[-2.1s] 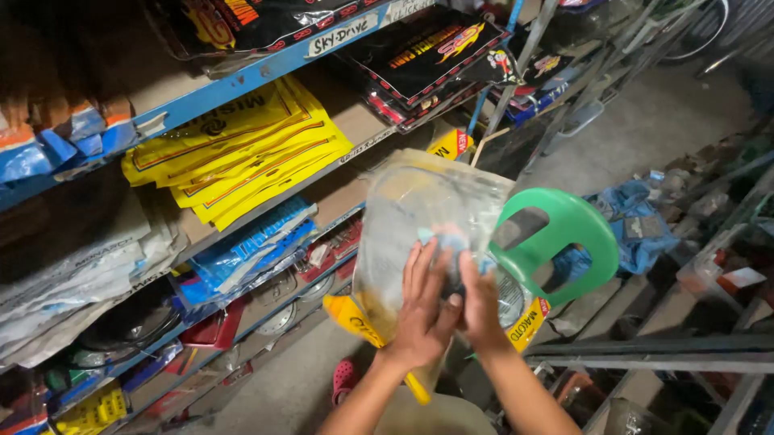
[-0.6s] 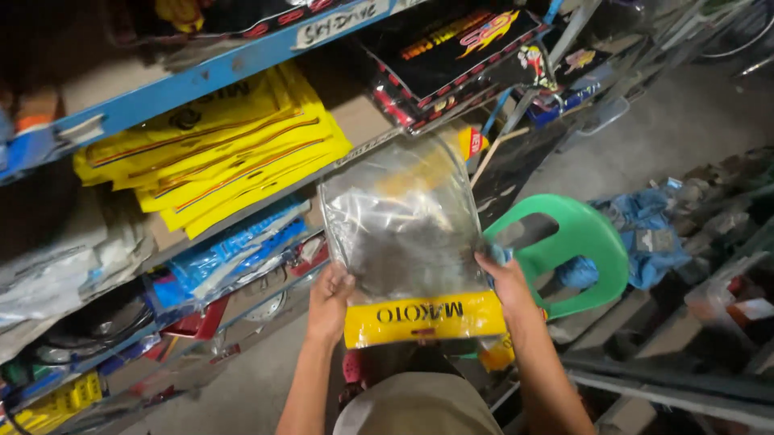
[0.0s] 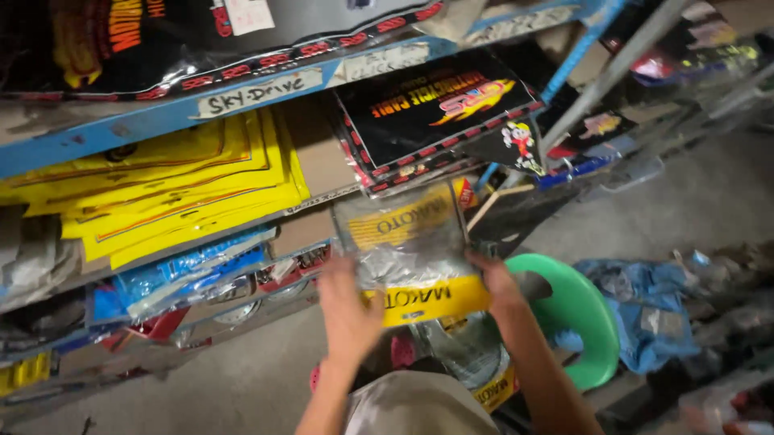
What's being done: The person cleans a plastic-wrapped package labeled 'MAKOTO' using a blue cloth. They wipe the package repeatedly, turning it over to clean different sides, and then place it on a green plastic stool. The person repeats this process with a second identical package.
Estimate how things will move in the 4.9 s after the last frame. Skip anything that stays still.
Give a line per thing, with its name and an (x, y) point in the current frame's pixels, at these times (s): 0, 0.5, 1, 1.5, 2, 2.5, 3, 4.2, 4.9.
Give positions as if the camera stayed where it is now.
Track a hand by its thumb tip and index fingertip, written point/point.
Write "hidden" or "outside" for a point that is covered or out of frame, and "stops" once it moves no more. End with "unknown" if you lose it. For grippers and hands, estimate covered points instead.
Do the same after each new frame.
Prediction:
clear MAKOTO cable package with yellow header: (405, 248) (359, 277) (276, 365) (297, 352) (382, 272) (416, 210) (413, 204) (374, 243) (374, 243)
clear MAKOTO cable package with yellow header: (469, 350) (469, 350) (469, 350) (469, 350) (469, 350) (469, 350) (469, 350) (469, 350) (472, 310)
small blue cloth: (425, 341) (425, 327) outside (362, 432) (473, 304) (496, 268) (459, 243) (426, 352) (443, 335)
left hand: (377, 293)/(354, 256) (394, 339)/(399, 313) outside outside/(202, 426) (335, 323)/(326, 302) (383, 272)/(361, 271) (371, 244)/(375, 242) (409, 332)/(408, 331) (434, 321)/(436, 323)
right hand: (470, 256)/(463, 257) (434, 285)/(411, 285) (303, 416)/(291, 405) (353, 406)/(351, 394) (453, 289)/(457, 277) (493, 237)/(484, 257) (453, 215)/(456, 223) (436, 351)/(435, 358) (438, 335)/(447, 331)

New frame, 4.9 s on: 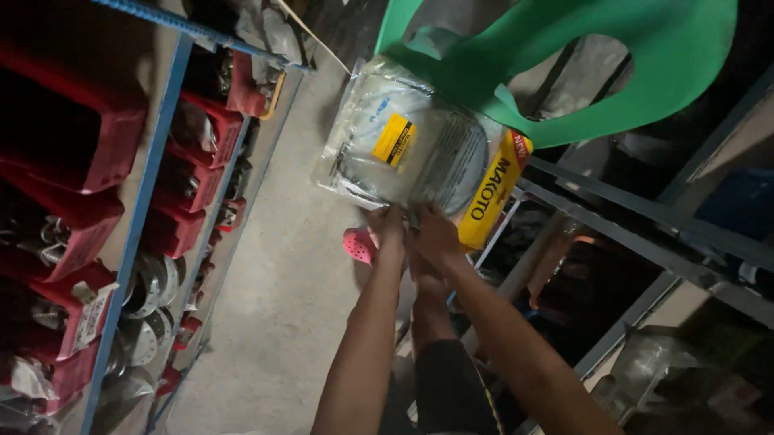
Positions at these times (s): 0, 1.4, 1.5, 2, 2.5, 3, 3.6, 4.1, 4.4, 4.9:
clear MAKOTO cable package with yellow header: (421, 155) (380, 287) (385, 286) (334, 331) outside outside outside outside outside outside
small blue cloth: (414, 221) outside outside outside hidden hidden hidden hidden outside outside
left hand: (393, 211)/(397, 210) outside outside outside unknown
right hand: (408, 227)/(414, 211) outside outside outside unknown

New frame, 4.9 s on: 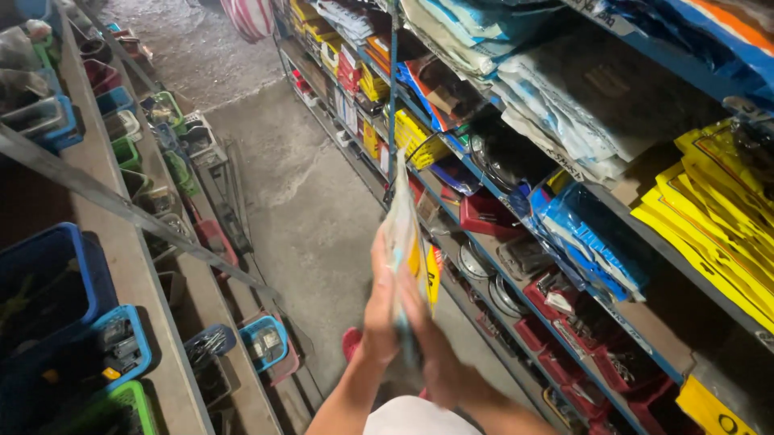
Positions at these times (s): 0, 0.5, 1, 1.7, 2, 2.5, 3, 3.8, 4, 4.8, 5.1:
clear MAKOTO cable package with yellow header: (408, 248) (398, 223) (366, 170) (392, 209) (433, 235) (477, 238) (451, 253) outside outside outside outside
small blue cloth: (399, 272) (384, 236) (349, 190) (381, 240) (426, 236) (486, 215) (515, 215) outside outside outside outside
left hand: (393, 267)/(395, 224) (385, 261)/(393, 214) (348, 197)/(354, 168) (364, 245)/(365, 205) (401, 265)/(417, 235) (447, 241)/(473, 205) (446, 224)/(485, 225) (591, 391)/outside outside outside outside
right hand: (404, 334)/(397, 279) (410, 320)/(385, 255) (355, 225)/(334, 199) (394, 243)/(375, 217) (422, 263)/(422, 215) (464, 247)/(487, 203) (473, 240)/(511, 214) (572, 411)/outside outside outside outside

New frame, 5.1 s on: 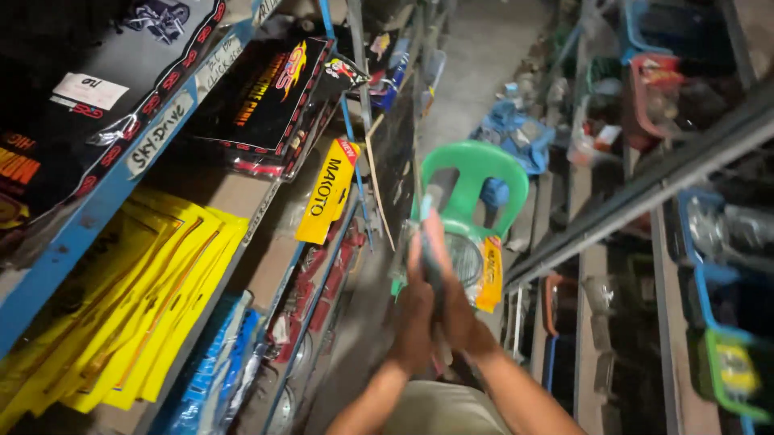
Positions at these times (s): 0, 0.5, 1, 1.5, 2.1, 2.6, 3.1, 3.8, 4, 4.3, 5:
clear MAKOTO cable package with yellow header: (433, 260) (422, 302) (464, 284) (511, 205) (544, 158) (505, 191) (447, 223) (491, 223) (492, 187) (528, 170) (515, 159)
small blue cloth: (428, 242) (420, 310) (469, 294) (508, 224) (527, 205) (474, 240) (434, 260) (493, 217) (474, 206) (515, 183) (479, 237)
left hand: (418, 285)/(420, 237) (398, 349)/(414, 300) (435, 340)/(458, 286) (492, 256)/(498, 214) (512, 215)/(518, 182) (463, 256)/(473, 217) (418, 278)/(435, 249) (473, 254)/(487, 222) (456, 229)/(467, 203) (490, 221)/(496, 189) (452, 187)/(480, 165)
right hand: (431, 277)/(426, 232) (411, 343)/(419, 286) (463, 321)/(461, 278) (496, 274)/(505, 226) (511, 284)/(525, 220) (473, 318)/(469, 261) (418, 334)/(428, 277) (484, 246)/(500, 207) (467, 278)/(476, 221) (512, 225)/(514, 177) (481, 244)/(478, 205)

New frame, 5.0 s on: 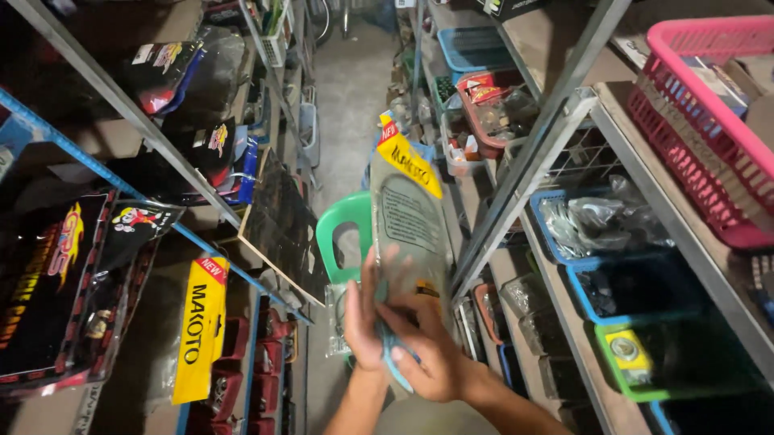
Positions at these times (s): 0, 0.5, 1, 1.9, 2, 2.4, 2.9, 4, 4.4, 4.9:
clear MAKOTO cable package with yellow header: (409, 242) (333, 289) (355, 314) (425, 278) (453, 282) (404, 284) (354, 321) (413, 404) (444, 358) (435, 360)
small blue cloth: (392, 344) (329, 372) (344, 362) (423, 306) (443, 296) hidden hidden hidden (447, 282) (404, 327)
left hand: (354, 287)/(379, 252) (312, 363)/(325, 307) (321, 393)/(340, 327) (405, 335)/(411, 284) (427, 355)/(438, 302) (398, 339)/(397, 288) (350, 392)/(362, 362) outside/(402, 387) (439, 379)/(436, 318) (418, 383)/(409, 329)
right hand: (398, 350)/(381, 309) (332, 399)/(336, 342) (343, 388)/(352, 341) (431, 323)/(424, 277) (451, 284)/(439, 255) (409, 336)/(407, 289) (346, 404)/(339, 360) (406, 406)/(410, 336) (438, 328)/(446, 286) (420, 376)/(405, 323)

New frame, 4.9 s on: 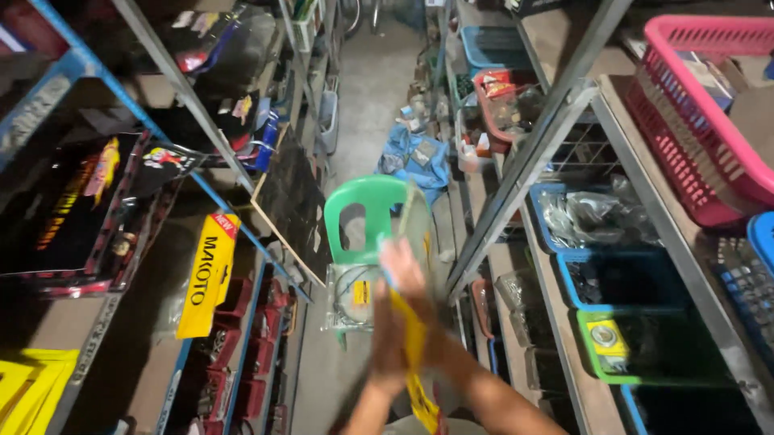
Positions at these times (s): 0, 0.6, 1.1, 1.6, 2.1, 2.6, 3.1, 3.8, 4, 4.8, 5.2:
clear MAKOTO cable package with yellow header: (414, 296) (359, 337) (345, 365) (399, 325) (407, 298) (354, 319) (303, 350) (342, 342) (379, 332) (434, 309) (385, 364)
small blue cloth: (387, 263) (365, 292) (359, 327) (413, 290) (405, 291) (353, 345) (259, 399) (330, 366) (375, 352) (435, 294) hidden
left hand: (396, 314)/(393, 271) (353, 385)/(352, 316) (308, 412)/(340, 341) (387, 377)/(404, 313) (401, 333)/(402, 284) (334, 336)/(336, 283) (266, 363)/(281, 323) (330, 408)/(338, 341) (338, 428)/(363, 329) (444, 353)/(425, 293) (381, 400)/(362, 336)
right hand: (398, 307)/(389, 261) (360, 303)/(368, 255) (355, 334)/(368, 287) (410, 287)/(411, 245) (413, 309)/(411, 262) (360, 367)/(359, 315) (262, 424)/(268, 364) (334, 409)/(336, 333) (371, 366)/(382, 320) (441, 352)/(433, 304) (387, 432)/(379, 383)

